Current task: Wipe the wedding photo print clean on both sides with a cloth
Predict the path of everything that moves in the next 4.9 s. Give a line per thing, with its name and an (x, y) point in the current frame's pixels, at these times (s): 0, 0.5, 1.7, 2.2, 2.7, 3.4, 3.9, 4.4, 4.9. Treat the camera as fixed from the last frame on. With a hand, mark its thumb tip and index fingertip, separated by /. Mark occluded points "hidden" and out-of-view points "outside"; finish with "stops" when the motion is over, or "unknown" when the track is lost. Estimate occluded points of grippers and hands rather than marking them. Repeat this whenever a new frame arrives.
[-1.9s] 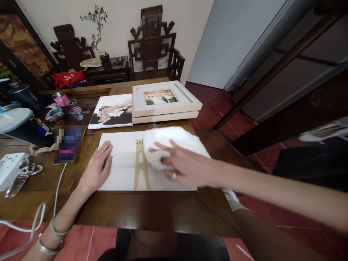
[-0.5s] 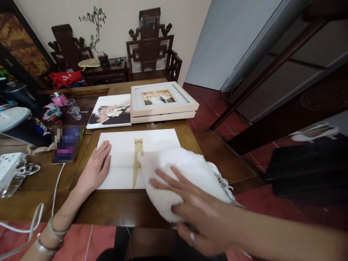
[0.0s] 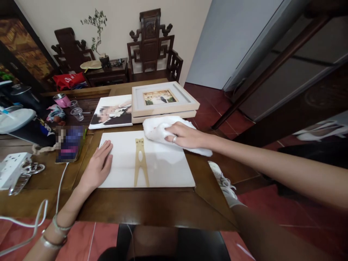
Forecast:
white cloth: (171, 133) (182, 189) (135, 144) (133, 146) (133, 170) (145, 138) (180, 179) (171, 135) (182, 162)
left hand: (113, 156)/(114, 145) (113, 156)/(115, 145) (111, 156)/(115, 144) (107, 153)/(107, 139) (98, 150)/(103, 137) (113, 156)/(114, 144) stops
right hand: (165, 139)/(174, 140) (183, 228)/(178, 229) (121, 173)/(118, 165) (112, 159)/(117, 159) (116, 200)/(125, 199) (126, 127)/(130, 133) (187, 216)/(186, 219) (161, 158)/(158, 156) (173, 184)/(179, 192)

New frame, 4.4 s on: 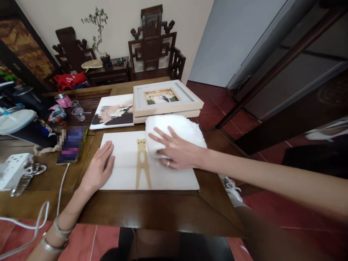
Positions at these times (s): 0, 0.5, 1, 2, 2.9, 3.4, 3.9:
white cloth: (174, 136) (187, 165) (185, 161) (190, 189) (150, 152) (140, 183) (129, 144)
right hand: (164, 159)/(161, 158) (177, 188)/(183, 197) (177, 199)/(173, 196) (182, 230)/(182, 230) (129, 172)/(136, 175) (118, 226)/(120, 210) (109, 166)/(110, 159)

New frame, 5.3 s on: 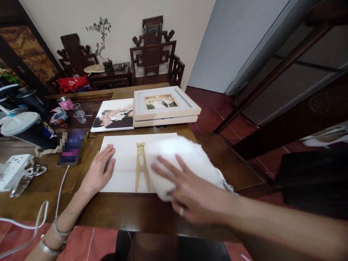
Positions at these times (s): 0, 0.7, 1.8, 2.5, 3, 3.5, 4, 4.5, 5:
white cloth: (184, 167) (179, 158) (179, 187) (186, 197) (172, 146) (184, 169) (151, 188) (136, 147) (137, 152)
left hand: (116, 160)/(117, 150) (116, 160)/(117, 150) (116, 160)/(118, 150) (115, 160)/(117, 150) (115, 160)/(117, 150) (115, 160)/(116, 150) (114, 160)/(117, 150) (112, 160)/(116, 150) (105, 156)/(108, 143)
right hand: (174, 204)/(173, 204) (165, 193)/(164, 189) (176, 219)/(185, 222) (173, 240)/(172, 238) (158, 172)/(159, 167) (158, 162)/(169, 169) (132, 230)/(132, 217) (119, 175)/(120, 165) (115, 162)/(122, 161)

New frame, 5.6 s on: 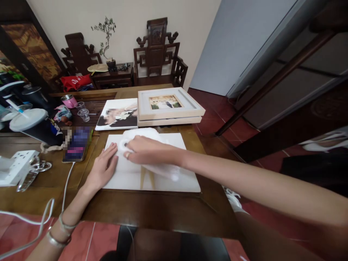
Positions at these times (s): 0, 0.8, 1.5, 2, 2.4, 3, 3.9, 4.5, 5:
white cloth: (147, 149) (182, 157) (179, 149) (191, 168) (184, 159) (177, 142) (178, 137) (191, 185) (151, 176)
right hand: (125, 154)/(132, 159) (174, 189)/(171, 187) (164, 169)/(164, 168) (175, 177)/(180, 183) (169, 192)/(168, 187) (164, 160)/(164, 159) (166, 139)/(175, 141) (179, 202)/(183, 206) (139, 207)/(128, 197)

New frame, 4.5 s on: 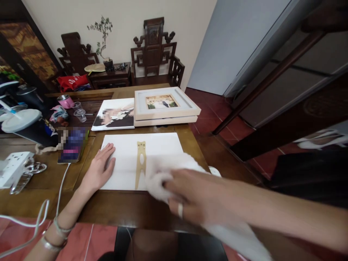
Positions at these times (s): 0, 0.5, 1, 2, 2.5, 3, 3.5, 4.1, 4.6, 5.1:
white cloth: (185, 185) (146, 177) (127, 147) (151, 142) (183, 179) (173, 143) (178, 162) (174, 180) (155, 143) (141, 151)
right hand: (173, 202)/(177, 206) (133, 207)/(123, 197) (111, 169)/(106, 162) (137, 134)/(136, 140) (182, 213)/(171, 213) (166, 159)/(160, 162) (178, 178)/(175, 187) (163, 214)/(154, 211) (134, 158)/(130, 154) (127, 177)/(123, 174)

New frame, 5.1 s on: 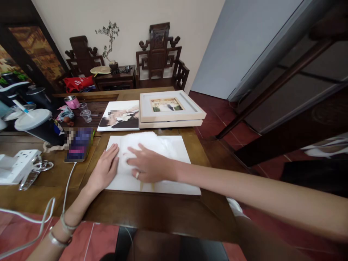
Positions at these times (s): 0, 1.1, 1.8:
white cloth: (147, 152) (176, 150) (156, 158)
white-backed photo print with stand: (150, 164) (145, 161) (124, 156)
right hand: (133, 177)/(129, 174) (164, 173)/(160, 174) (160, 190)/(155, 186)

